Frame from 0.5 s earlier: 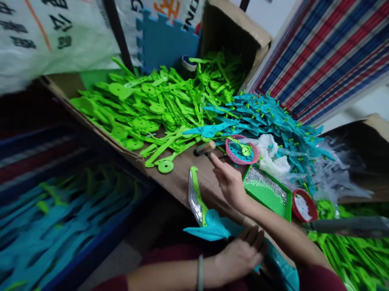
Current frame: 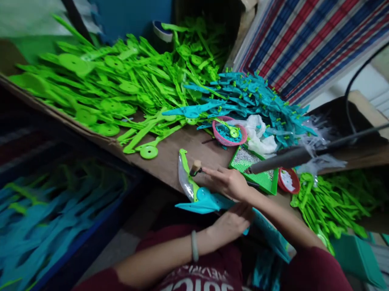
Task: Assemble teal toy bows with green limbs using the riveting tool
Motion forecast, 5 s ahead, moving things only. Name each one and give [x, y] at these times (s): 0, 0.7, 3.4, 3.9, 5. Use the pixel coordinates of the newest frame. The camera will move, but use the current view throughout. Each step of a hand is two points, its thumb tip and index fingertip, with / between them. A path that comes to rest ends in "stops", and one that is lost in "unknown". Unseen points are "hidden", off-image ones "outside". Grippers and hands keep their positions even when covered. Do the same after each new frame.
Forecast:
small hammer with black grip: [205, 171] [336, 250] [291, 199] stops
right hand: [216, 180]/[204, 170] [344, 266]/[339, 244] [298, 174]/[295, 174] [279, 227]/[273, 227] [269, 222]/[263, 223]

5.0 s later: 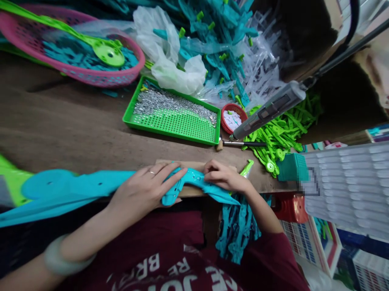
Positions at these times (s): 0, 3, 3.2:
teal bow half shell with wires: hidden [257, 261] [245, 247]
left hand: [178, 189]/[185, 170] [208, 231]/[208, 225] [223, 212]/[220, 224]
right hand: [207, 181]/[203, 184] [251, 252]/[253, 250] [242, 247]/[245, 242]

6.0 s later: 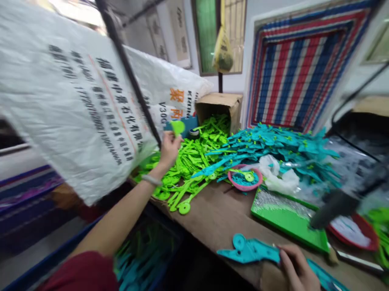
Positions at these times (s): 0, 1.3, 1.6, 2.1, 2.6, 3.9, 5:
teal bow half shell with wires: hidden [302, 260] [302, 260] [302, 260] [302, 260] [317, 278] [316, 267]
green bow limb with round end: [176, 131] [274, 244] [274, 250] [272, 249] [267, 235] [282, 216] [270, 208]
left hand: [185, 138]/[188, 139] [278, 282]/[278, 249] [273, 255]/[279, 253] [270, 254]/[275, 250] [270, 241]/[272, 238] [283, 234]/[283, 217] [274, 223]/[266, 205]

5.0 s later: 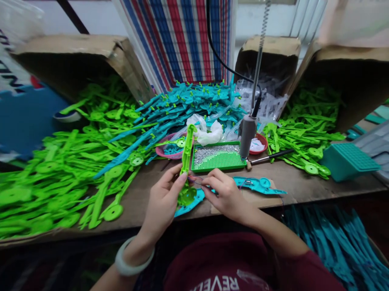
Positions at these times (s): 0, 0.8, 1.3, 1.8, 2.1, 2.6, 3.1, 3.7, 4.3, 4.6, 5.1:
teal bow half shell with wires: [226, 184] [221, 200] [221, 200] [217, 201] stops
green bow limb with round end: [187, 164] [199, 167] [191, 159] [197, 174] [196, 175] [203, 167] [202, 176] [203, 179] [207, 183] [209, 183] [208, 166]
left hand: [188, 174]/[186, 164] [195, 181]/[197, 169] [193, 171]/[192, 162] [199, 177]/[203, 161] [202, 174]/[207, 175] [199, 181]/[204, 172] [199, 188]/[204, 177] [201, 193]/[205, 181] [204, 196]/[210, 189] [203, 195]/[211, 195] [208, 173]/[211, 177]
right hand: [201, 188]/[198, 189] [207, 177]/[210, 180] [205, 172]/[202, 167] [201, 159]/[205, 163] [204, 160]/[205, 166] [203, 173]/[207, 176] [205, 179]/[202, 180] [207, 185]/[203, 184] [208, 187]/[212, 186] [207, 187]/[207, 177] [203, 159]/[211, 162]

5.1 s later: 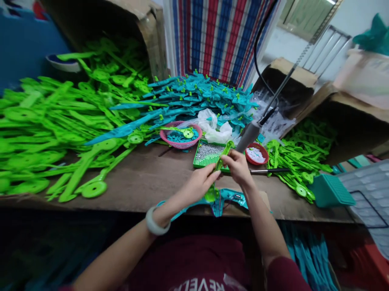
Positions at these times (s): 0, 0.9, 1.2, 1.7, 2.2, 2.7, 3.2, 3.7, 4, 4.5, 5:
teal bow half shell with wires: [219, 200] [219, 200] [219, 200] [226, 192] [229, 198] [224, 190] [223, 188] [227, 195] [224, 190] [229, 191] [230, 194]
green bow limb with round end: [219, 166] [210, 198] [211, 195] [162, 175] [149, 190] [148, 189] [150, 191] [142, 194] [156, 181] [166, 184] [168, 186]
left hand: [218, 173]/[219, 177] [214, 202]/[212, 207] [215, 198]/[214, 205] [179, 178]/[174, 180] [155, 179]/[152, 189] [154, 185]/[155, 185] [155, 184]/[155, 188] [150, 190]/[148, 194] [169, 181]/[168, 185] [173, 182]/[169, 191] [170, 204]/[180, 196]
right hand: [218, 158]/[222, 163] [204, 180]/[203, 179] [204, 178]/[207, 184] [206, 192]/[203, 184] [231, 209]/[233, 187] [233, 201]/[230, 197] [231, 178]/[233, 169] [215, 202]/[214, 186] [197, 191]/[195, 183] [197, 195]/[194, 199] [190, 201]/[191, 207]

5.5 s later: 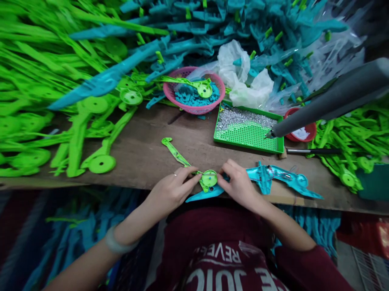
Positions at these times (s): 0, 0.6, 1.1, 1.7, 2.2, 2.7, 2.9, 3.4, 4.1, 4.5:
green bow limb with round end: [186, 165] [187, 163] [189, 162] [195, 155] stops
left hand: [193, 184]/[202, 178] [213, 183]/[203, 182] [217, 185]/[215, 181] [214, 179]/[213, 183] [220, 182]/[224, 181] [227, 189]/[223, 187] [227, 188]/[224, 186] [223, 185]/[233, 177] [225, 178]/[232, 176] [227, 181]/[241, 176]
right hand: [219, 174]/[220, 179] [222, 175]/[223, 180] [225, 172]/[224, 176] [230, 176]/[224, 180] [232, 175]/[227, 181] [234, 176]/[229, 178] [237, 175]/[230, 178] [247, 177]/[240, 180] [299, 137]/[299, 142] [313, 71]/[306, 81]

